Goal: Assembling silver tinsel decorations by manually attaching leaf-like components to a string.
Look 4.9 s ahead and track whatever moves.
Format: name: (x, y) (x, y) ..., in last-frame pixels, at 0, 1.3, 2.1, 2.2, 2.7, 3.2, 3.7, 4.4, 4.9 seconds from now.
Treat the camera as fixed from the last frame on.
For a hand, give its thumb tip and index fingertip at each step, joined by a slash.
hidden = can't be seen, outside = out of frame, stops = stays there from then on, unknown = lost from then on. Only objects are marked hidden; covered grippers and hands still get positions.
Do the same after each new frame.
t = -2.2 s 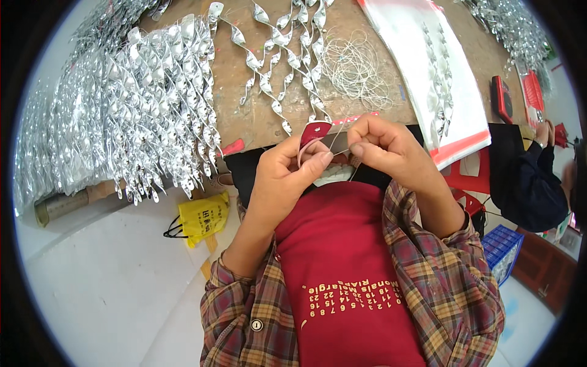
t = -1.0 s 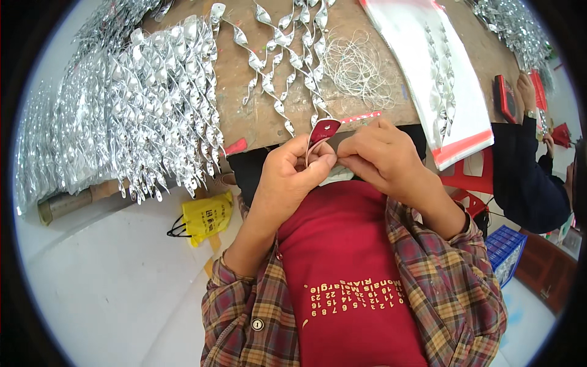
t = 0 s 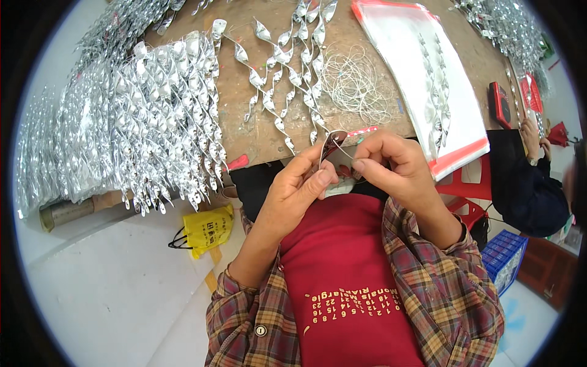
silver spiral strip: (327, 150) (332, 171) (336, 169) (335, 168) (302, 192) (277, 199) (251, 206) (251, 200) (253, 200)
thin white string: (345, 152) (343, 170) (354, 156) (357, 150) (341, 162) (336, 179) (332, 162) stops
left hand: (327, 171)/(332, 144) (329, 175)/(339, 159) (342, 177)/(347, 148) (334, 179)/(343, 152) (301, 204)/(309, 179) (327, 219)/(332, 201) (323, 174)/(323, 170) (324, 172)/(327, 165) (326, 169)/(330, 164)
right hand: (362, 164)/(363, 162) (356, 166)/(356, 161) (372, 132)/(365, 139) (383, 123)/(376, 130) (379, 127)/(372, 130) (350, 157)/(342, 162) (363, 145)/(359, 131) (348, 167)/(344, 162) (346, 168)/(345, 163)

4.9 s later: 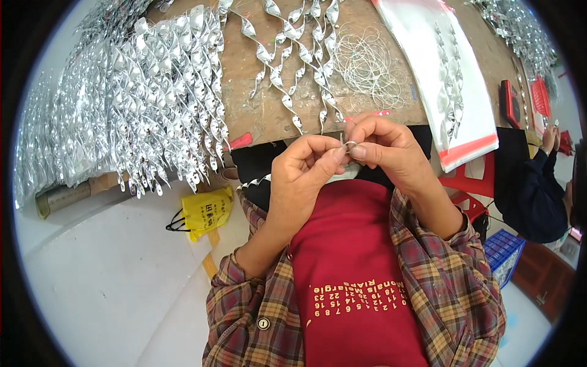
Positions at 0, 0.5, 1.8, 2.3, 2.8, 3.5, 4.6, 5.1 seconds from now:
silver spiral strip: (256, 182) (257, 180) (256, 183) (254, 190) (311, 156) (132, 121) stops
silver spiral strip: (305, 54) (305, 54) (305, 54) (305, 54) (305, 54) (305, 54) (303, 126) (321, 148)
thin white string: (347, 146) (342, 151) (358, 146) (348, 159) (336, 135) hidden hidden hidden
thin white string: hidden hidden hidden hidden hidden hidden (370, 99) (370, 148)
left hand: (337, 151)/(341, 146) (337, 156)/(338, 152) (344, 160)/(344, 151) (337, 154)/(341, 156) (302, 162)/(307, 144) (259, 89)/(247, 65) (327, 145)/(321, 120) (350, 162)/(348, 163)
right hand: (358, 151)/(357, 146) (356, 153)/(355, 144) (377, 140)/(376, 137) (359, 150)/(358, 149) (452, 70)/(444, 62) (346, 111)/(346, 96) (375, 118)/(375, 117) (400, 145)/(398, 141)

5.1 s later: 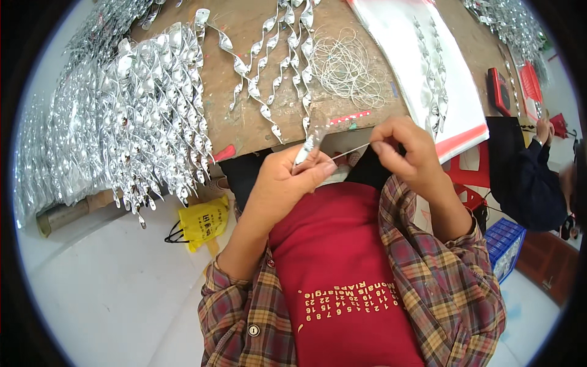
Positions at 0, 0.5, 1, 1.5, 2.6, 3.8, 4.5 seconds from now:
silver spiral strip: (304, 154) (318, 151) (323, 147) (326, 148) (323, 152) hidden (300, 170)
thin white string: (351, 150) (342, 168) (358, 145) (352, 140) (355, 145) (352, 145) (342, 143)
left hand: (331, 167)/(330, 167) (336, 166)/(338, 164) (326, 165)/(325, 133) (330, 174)/(328, 136) (328, 175)/(326, 136) (335, 146)/(342, 139) (303, 178)/(311, 151)
right hand: (382, 146)/(380, 142) (351, 166)/(346, 149) (374, 154)/(374, 149) (372, 149)/(372, 147) (371, 153)/(372, 149) (351, 152)/(344, 149) (374, 119)/(369, 118)

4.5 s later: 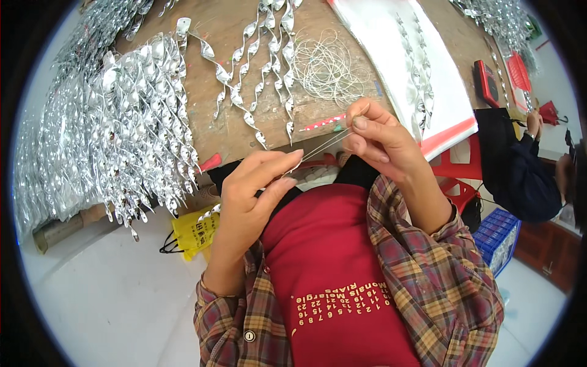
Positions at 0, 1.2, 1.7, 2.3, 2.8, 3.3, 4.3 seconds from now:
silver spiral strip: (286, 174) (230, 201) (233, 200) (230, 201) (233, 198) (232, 202) (230, 204)
thin white string: (326, 145) (317, 155) (319, 164) (317, 161) (313, 165) (316, 164) (313, 160)
left hand: (289, 183)/(295, 155) (304, 172)/(303, 170) (309, 172)/(312, 170) (304, 166)/(311, 161) (307, 170)/(309, 167) (308, 169)/(313, 166) (303, 161)/(311, 159)
right hand: (357, 119)/(352, 119) (342, 139)/(335, 131) (328, 160)/(322, 154) (325, 168)/(326, 160) (325, 166)/(323, 156) stops

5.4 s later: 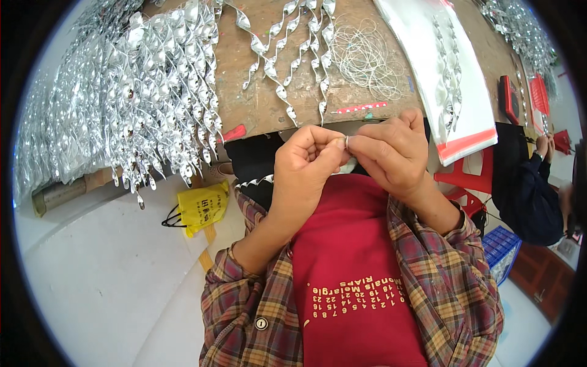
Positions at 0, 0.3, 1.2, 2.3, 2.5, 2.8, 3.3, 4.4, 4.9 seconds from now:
silver spiral strip: (257, 181) (255, 182) (254, 181) (305, 153) (156, 141) (139, 107) hidden hidden hidden
silver spiral strip: (264, 58) (264, 58) (264, 58) (264, 58) (264, 58) (264, 58) (264, 58) (264, 58) (250, 61)
thin white string: (347, 142) (353, 135) (352, 134) (316, 151) hidden hidden hidden hidden hidden
left hand: (339, 141)/(344, 142) (339, 142)/(343, 139) (342, 151)/(343, 147) (287, 154)/(288, 138) (132, 57)/(137, 39) (139, 37)/(120, 28) (146, 98)/(137, 89) (243, 60)/(235, 47) (249, 28)/(235, 16)
right hand: (358, 144)/(358, 142) (371, 137)/(373, 133) (362, 138)/(361, 131) (428, 88)/(423, 82) unknown

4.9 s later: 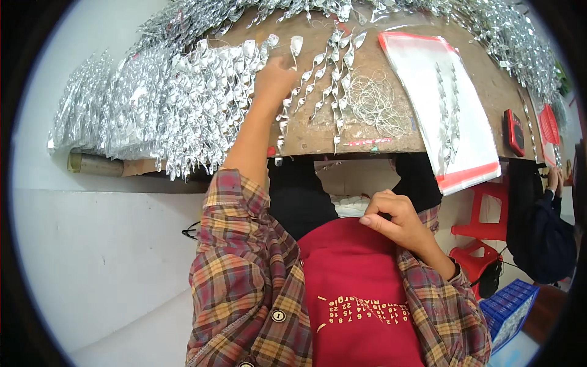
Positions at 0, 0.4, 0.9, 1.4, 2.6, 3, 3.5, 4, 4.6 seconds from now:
silver spiral strip: (288, 99) (291, 80) (300, 154) (323, 158) (335, 167) (331, 167) (318, 162) (344, 168) (343, 189)
thin white string: hidden hidden hidden (389, 114) (361, 168) (359, 178) (365, 183) (368, 185) (384, 170)
left hand: (290, 72)/(280, 60) (288, 91)/(287, 69) (306, 169)/(305, 149) (324, 173)/(330, 161) (351, 182)/(353, 179) (350, 183)/(351, 180) (346, 175)/(347, 173) (363, 184)/(366, 182) (349, 202)/(348, 183)
right hand: (363, 221)/(372, 222) (395, 163)/(396, 159) (377, 122)/(378, 118) (394, 118)/(394, 118) (387, 169)/(384, 156) (367, 185)/(364, 175) (385, 195)/(386, 191) (374, 191)/(372, 177) (400, 180)/(400, 179)

